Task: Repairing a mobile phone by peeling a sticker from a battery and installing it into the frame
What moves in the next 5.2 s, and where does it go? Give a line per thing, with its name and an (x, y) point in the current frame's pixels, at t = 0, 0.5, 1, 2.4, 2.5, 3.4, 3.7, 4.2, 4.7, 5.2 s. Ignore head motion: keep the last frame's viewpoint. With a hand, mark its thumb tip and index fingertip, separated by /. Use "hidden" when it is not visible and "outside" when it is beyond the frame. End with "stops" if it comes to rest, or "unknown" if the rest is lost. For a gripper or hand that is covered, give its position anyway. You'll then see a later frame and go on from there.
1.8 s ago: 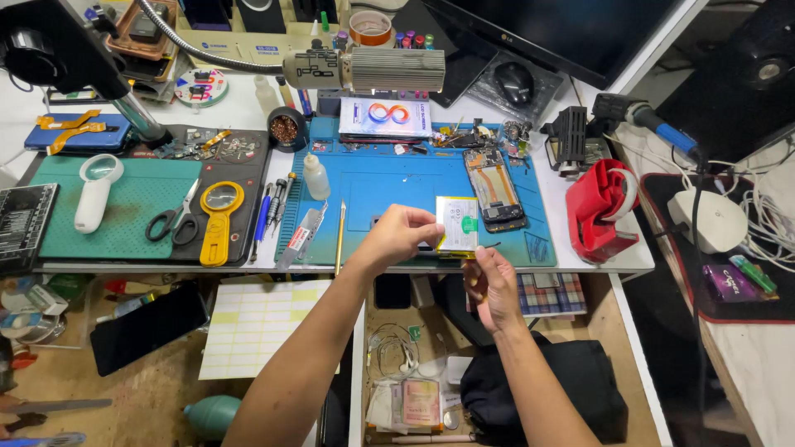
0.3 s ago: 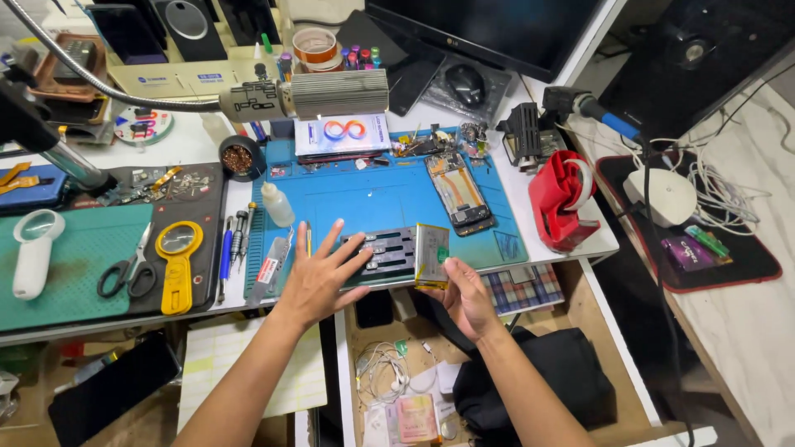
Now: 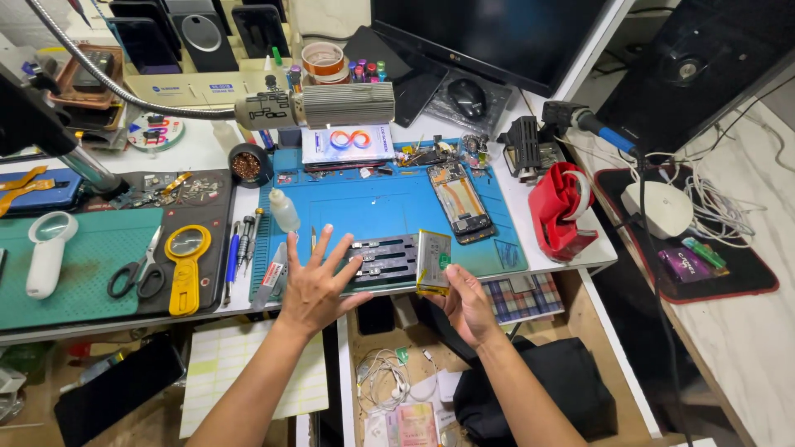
left hand: (373, 292)/(360, 261) (358, 291)/(362, 273) (357, 287)/(360, 269) (369, 272)/(338, 277) (363, 267)/(334, 272) (367, 271)/(343, 276) (357, 254)/(342, 273) (360, 242)/(344, 253) (361, 241)/(342, 257) (362, 242)/(340, 250)

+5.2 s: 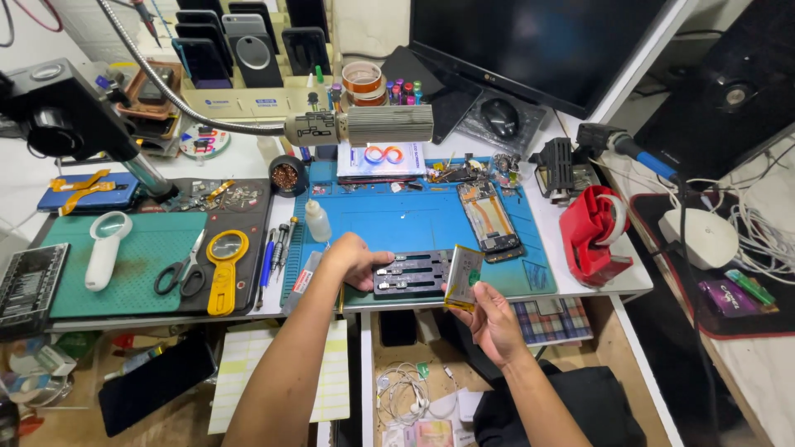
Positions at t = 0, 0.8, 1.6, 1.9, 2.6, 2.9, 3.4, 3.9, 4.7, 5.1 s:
left hand: (392, 256)/(370, 263) (391, 257)/(373, 270) (397, 260)/(374, 271) (395, 258)/(374, 269) (395, 257)/(374, 269) (395, 261)/(374, 276) (420, 254)/(380, 254) (416, 262)/(379, 256) (392, 259)/(376, 270) (419, 253)/(420, 252)

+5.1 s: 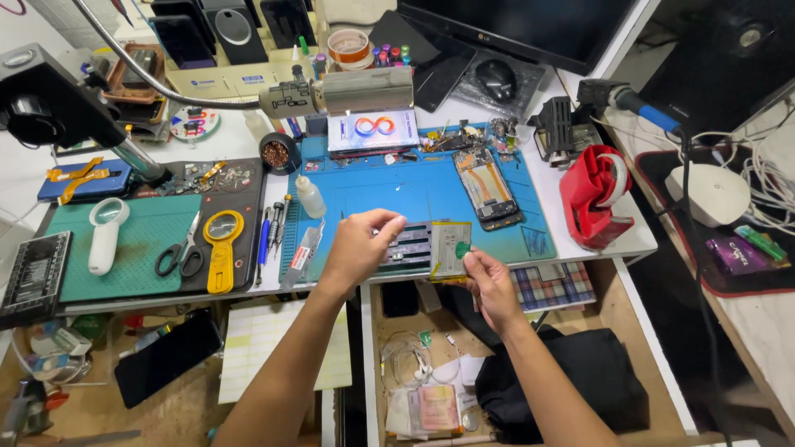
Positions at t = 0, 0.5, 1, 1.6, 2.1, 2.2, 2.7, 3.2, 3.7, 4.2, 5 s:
silver phone battery with yellow edges and green sticker: (450, 250) (441, 259) (435, 248) (440, 243) (450, 249) (452, 251) (449, 267) (460, 268) (448, 278) (451, 277) (456, 285)
left hand: (407, 221)/(409, 221) (428, 239)/(430, 244) (414, 228)/(417, 234) (416, 223)/(420, 229) (426, 236)/(428, 240) (428, 240)/(430, 244) (432, 251)/(429, 257) (416, 250)/(420, 253) (444, 254)/(444, 246) (449, 258)/(448, 255) (454, 261)/(452, 258)
right hand: (466, 254)/(458, 262) (459, 259)/(447, 272) (476, 269)/(457, 253) (452, 280)/(451, 270) (459, 280)/(461, 271) (460, 279)/(463, 272) (450, 274)/(463, 241) (459, 261)/(465, 261) (453, 274)/(462, 275) (453, 275)/(458, 264) (462, 264)/(457, 270)

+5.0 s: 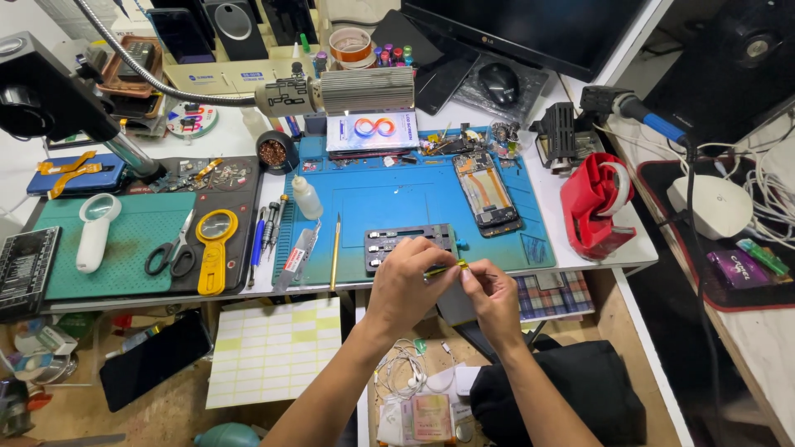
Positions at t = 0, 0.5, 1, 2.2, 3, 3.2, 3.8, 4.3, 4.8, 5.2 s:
silver phone battery with yellow edges and green sticker: (455, 293) (457, 294) (455, 295) (458, 295) (458, 297) (458, 297) (441, 273) (467, 283) (476, 285) (469, 294)
left hand: (454, 268)/(451, 265) (456, 264)/(455, 268) (449, 266)/(451, 272) (445, 266)/(448, 272) (447, 267)/(443, 277) (447, 266)/(442, 275) (424, 271)/(435, 256) (462, 277)/(477, 254) (471, 310)/(472, 287) (468, 292)/(470, 294)
right hand: (462, 271)/(457, 277) (466, 265)/(460, 279) (460, 265)/(457, 279) (465, 262)/(464, 273) (462, 263)/(463, 274) (463, 263)/(464, 274) (475, 294)/(451, 269) (485, 261)/(443, 245) (490, 258)/(485, 236) (492, 257)/(481, 256)

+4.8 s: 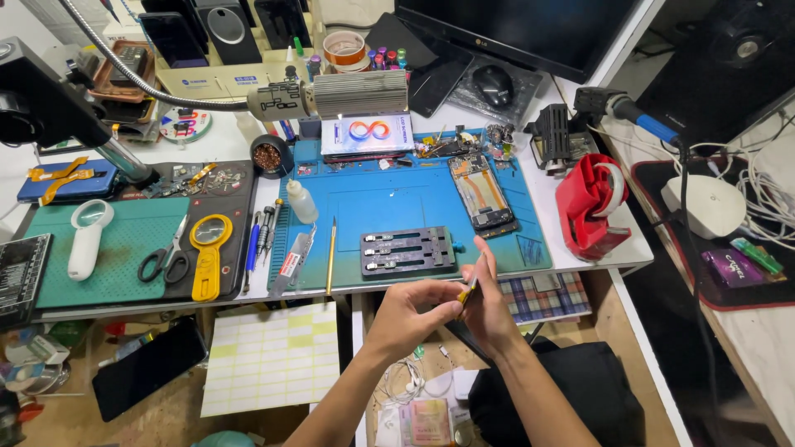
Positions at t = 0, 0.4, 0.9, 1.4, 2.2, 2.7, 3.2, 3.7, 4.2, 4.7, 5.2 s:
silver phone battery with yellow edges and green sticker: (470, 286) (463, 295) (445, 279) (440, 280) (445, 273) (438, 270) stops
left hand: (464, 311)/(466, 288) (462, 293)/(464, 295) (445, 275)/(445, 278) (448, 280)/(448, 282) (455, 279)/(452, 281) (450, 280)/(448, 279) (449, 278)/(450, 278) stops
right hand: (484, 258)/(479, 237) (486, 258)/(475, 257) (449, 279)/(430, 278) (450, 281)/(431, 282) (471, 278)/(440, 286) (455, 289)/(437, 285) (456, 289)/(439, 285) (450, 283)/(441, 300) (455, 280)/(445, 302) (457, 281)/(449, 304) (460, 280)/(448, 296)

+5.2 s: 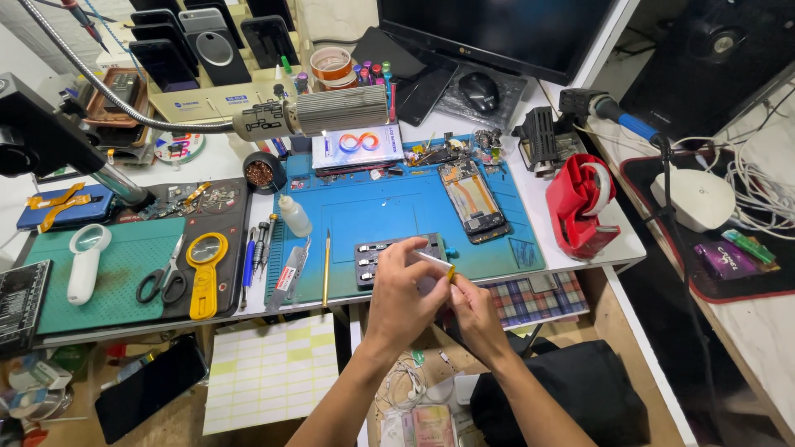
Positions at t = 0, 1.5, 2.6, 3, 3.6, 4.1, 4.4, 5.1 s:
silver phone battery with yellow edges and green sticker: (432, 271) (447, 267) (439, 269) (425, 262) (416, 284) (437, 312) (433, 305) (422, 315)
left hand: (446, 280)/(442, 282) (457, 292)/(454, 283) (451, 298)/(446, 295) (440, 284)/(438, 281) (412, 285)/(410, 260) (431, 308)/(441, 291) (394, 280)/(411, 281) (416, 307)/(416, 312)
right hand: (452, 285)/(441, 302) (473, 272)/(450, 244) (470, 285)/(444, 247) (447, 286)/(433, 259) (453, 284)/(435, 264) (434, 319)/(430, 293) (433, 309)/(437, 305) (424, 320)/(423, 313)

